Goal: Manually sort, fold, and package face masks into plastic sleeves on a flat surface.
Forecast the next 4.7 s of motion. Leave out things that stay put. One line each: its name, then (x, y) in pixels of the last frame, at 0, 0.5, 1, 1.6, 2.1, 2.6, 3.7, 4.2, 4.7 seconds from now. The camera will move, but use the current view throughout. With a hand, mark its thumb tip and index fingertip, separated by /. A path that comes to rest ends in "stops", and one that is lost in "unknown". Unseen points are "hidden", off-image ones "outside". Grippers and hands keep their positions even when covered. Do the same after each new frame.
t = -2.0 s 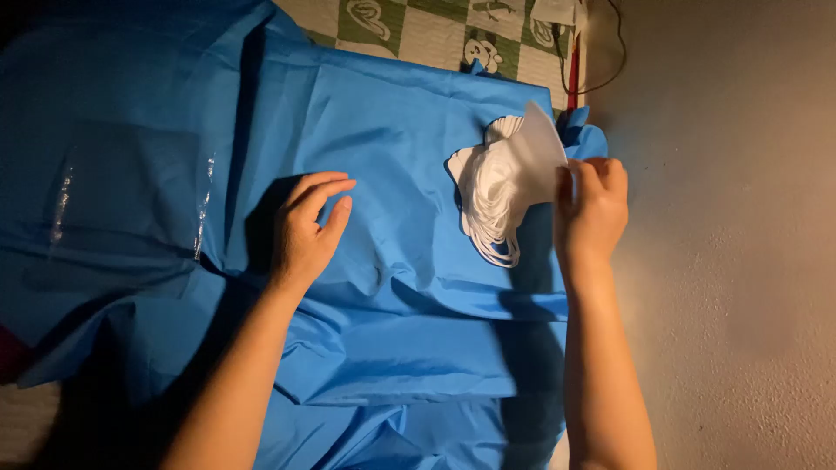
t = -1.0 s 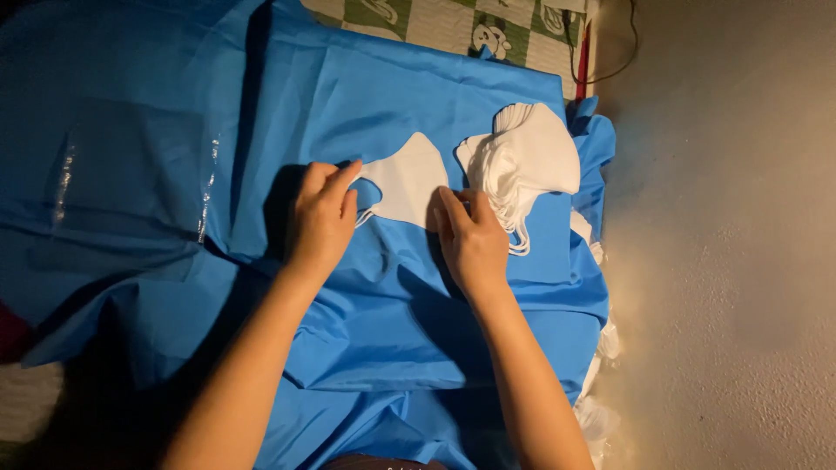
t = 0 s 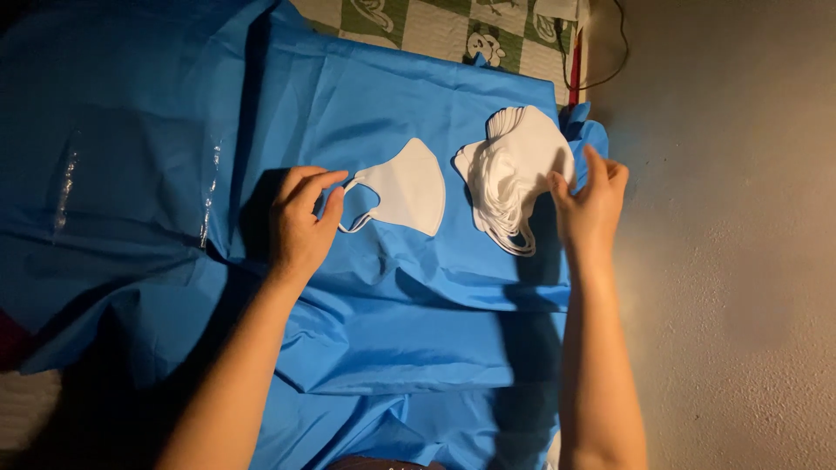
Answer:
white face mask: (536, 151) (538, 146) (499, 139) (409, 179) (407, 183) (407, 185) (407, 185) (407, 185) hidden
white face mask: hidden hidden hidden (537, 152) (537, 152) (537, 152) (533, 148) (538, 138) (414, 167)
left hand: (340, 189)/(344, 174) (339, 190)/(346, 176) (349, 195)/(348, 171) (344, 199)/(349, 167) (339, 194)/(350, 178) (352, 192)/(348, 176) (346, 191)/(345, 175) (353, 197)/(350, 173) (374, 208)/(351, 140)
right hand: (552, 178)/(587, 151) (538, 178)/(579, 141) (530, 168)/(532, 167) (441, 206)/(456, 174) (436, 209)/(432, 199) (499, 196)/(508, 164) (532, 175)/(572, 137) (574, 153)/(574, 145) (444, 190)/(452, 166)

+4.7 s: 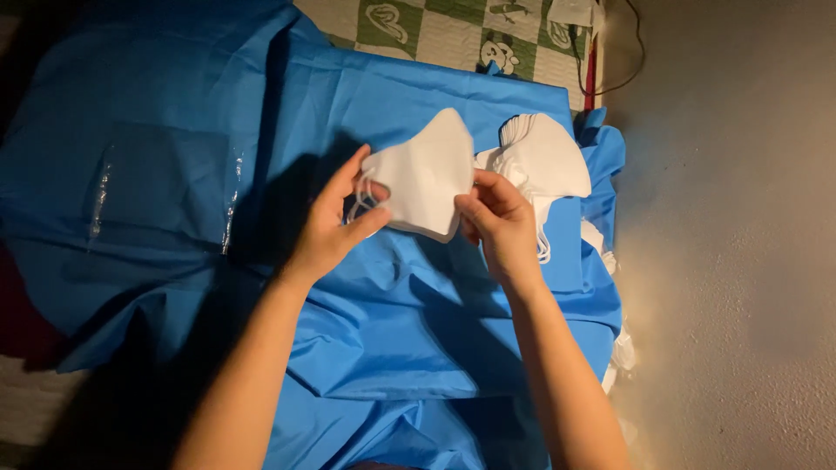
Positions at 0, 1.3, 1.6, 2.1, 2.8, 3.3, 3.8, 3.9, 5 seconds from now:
white face mask: (426, 175) (426, 194) (426, 194) (426, 194) (426, 194) hidden hidden hidden hidden
white face mask: (553, 158) (553, 158) (553, 158) (552, 154) (548, 156) (471, 168) (426, 190) stops
left hand: (388, 215)/(366, 150) (367, 204)/(373, 179) (369, 202)/(374, 179) (370, 203)/(373, 181) (372, 203)/(374, 182) (361, 202)/(367, 170) (363, 203)/(363, 169) (365, 202)/(369, 173) (375, 204)/(371, 179)
right hand: (457, 197)/(464, 174) (498, 208)/(505, 176) (556, 183)/(586, 155) (543, 191)/(599, 151) (548, 190)/(586, 153) (507, 183)/(512, 172) (455, 213)/(475, 173) (458, 216)/(468, 176) (546, 186)/(592, 161)

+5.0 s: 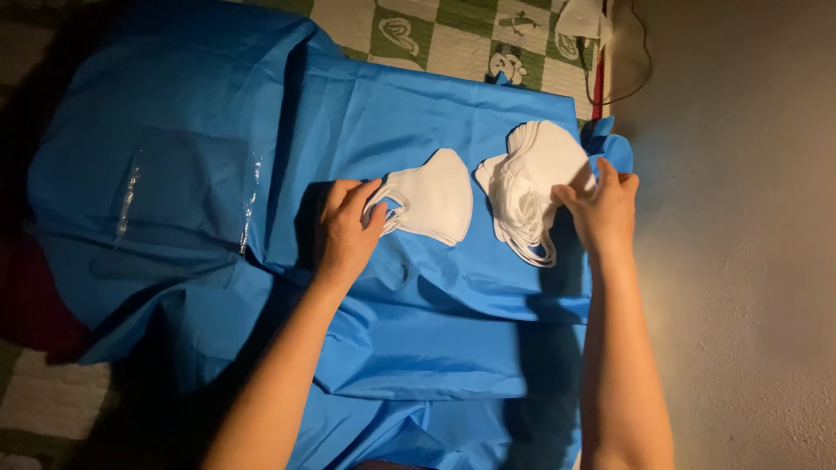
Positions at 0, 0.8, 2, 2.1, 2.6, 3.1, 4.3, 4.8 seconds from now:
white face mask: (554, 163) (564, 149) (434, 197) stops
left hand: (384, 205)/(380, 181) (382, 203)/(378, 181) (378, 208)/(382, 182) (378, 208)/(383, 183) (380, 207)/(386, 187) (377, 210)/(386, 187) (383, 211)/(390, 189) (389, 212)/(396, 189)
right hand: (553, 188)/(599, 163) (597, 165)/(604, 158) (471, 228)/(476, 182) (473, 229)/(480, 181) unknown

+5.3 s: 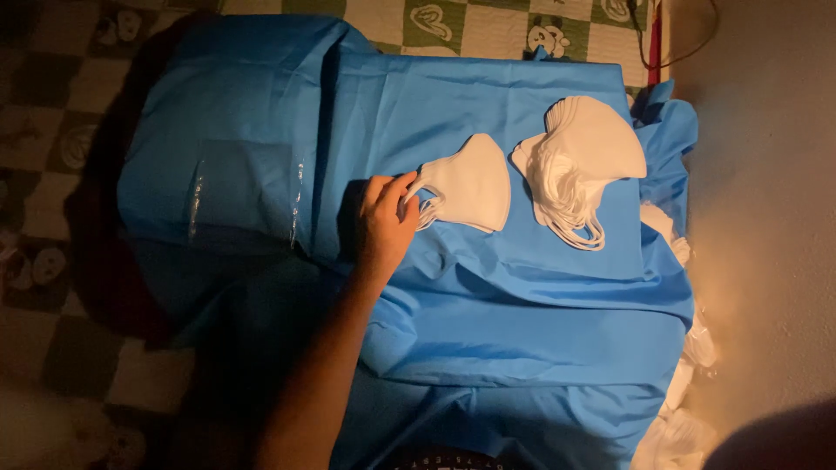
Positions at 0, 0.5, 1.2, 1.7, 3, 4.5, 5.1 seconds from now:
white face mask: (601, 141) (601, 141) (592, 137) (498, 166) (459, 194) stops
left hand: (414, 201)/(415, 177) (407, 201)/(411, 176) (417, 202)/(410, 177) (397, 197)/(398, 163) (416, 206)/(407, 183) (414, 220)/(400, 189) (421, 213)/(410, 184)

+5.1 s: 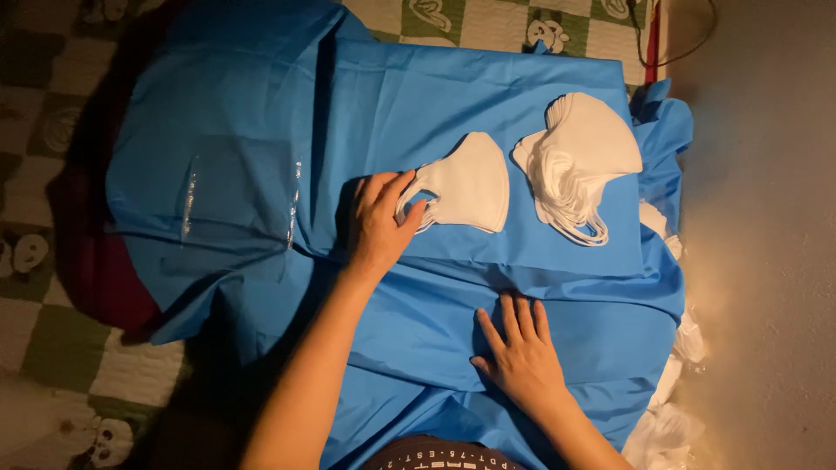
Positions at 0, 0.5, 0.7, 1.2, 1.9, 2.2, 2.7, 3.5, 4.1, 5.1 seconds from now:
white face mask: (598, 137) (598, 137) (598, 137) (598, 137) (598, 137) (591, 143) (593, 118) (468, 183) (474, 188) (469, 172)
left hand: (421, 204)/(410, 174) (417, 204)/(406, 175) (418, 204)/(407, 174) (415, 206)/(405, 176) (417, 209)/(408, 180) (429, 191)/(409, 166) (423, 189)/(418, 165) (418, 190)/(417, 157) (422, 206)/(424, 181) (412, 191)/(411, 167)
right hand: (475, 360)/(483, 310) (605, 299)/(615, 283) (614, 288)/(618, 283) (626, 280)/(626, 263) (620, 164)/(649, 136) (613, 164)/(634, 141) (632, 150)/(638, 139) (503, 208)/(511, 171) (503, 209)/(502, 187) (486, 219)/(500, 184)

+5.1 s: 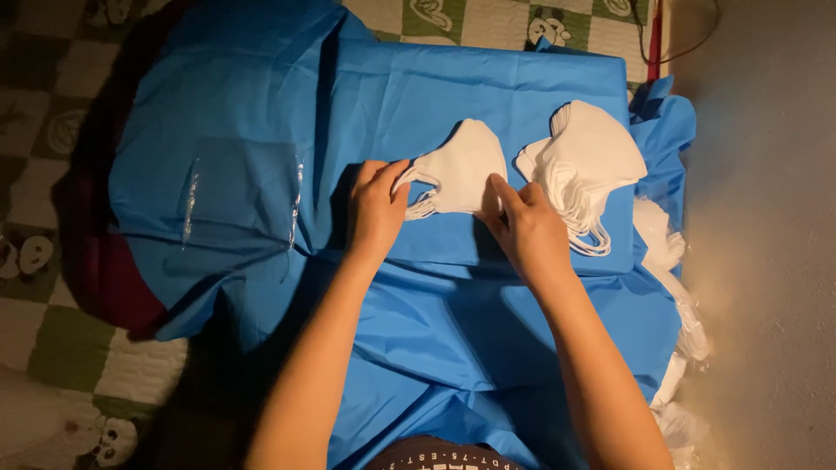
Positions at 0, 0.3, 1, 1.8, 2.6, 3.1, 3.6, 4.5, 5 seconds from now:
white face mask: (602, 145) (602, 145) (595, 142) (474, 150) (465, 167) (465, 167) (465, 167) (465, 167) hidden
white face mask: hidden hidden hidden (600, 143) (600, 143) (600, 143) (600, 143) (597, 131) (482, 162)
left hand: (408, 186)/(406, 162) (414, 179)/(402, 161) (406, 180)/(401, 163) (402, 203)/(403, 148) (412, 187)/(412, 162) (415, 188)/(411, 160) (410, 186)/(407, 162) (410, 187)/(406, 163) (431, 187)/(420, 140)
right hand: (482, 214)/(496, 179) (549, 186)/(565, 172) (618, 161)/(640, 133) (515, 174)/(524, 152) (495, 189)/(492, 170) (513, 189)/(517, 162) (592, 171)/(647, 122) (627, 148)/(632, 141) (516, 183)/(533, 149)

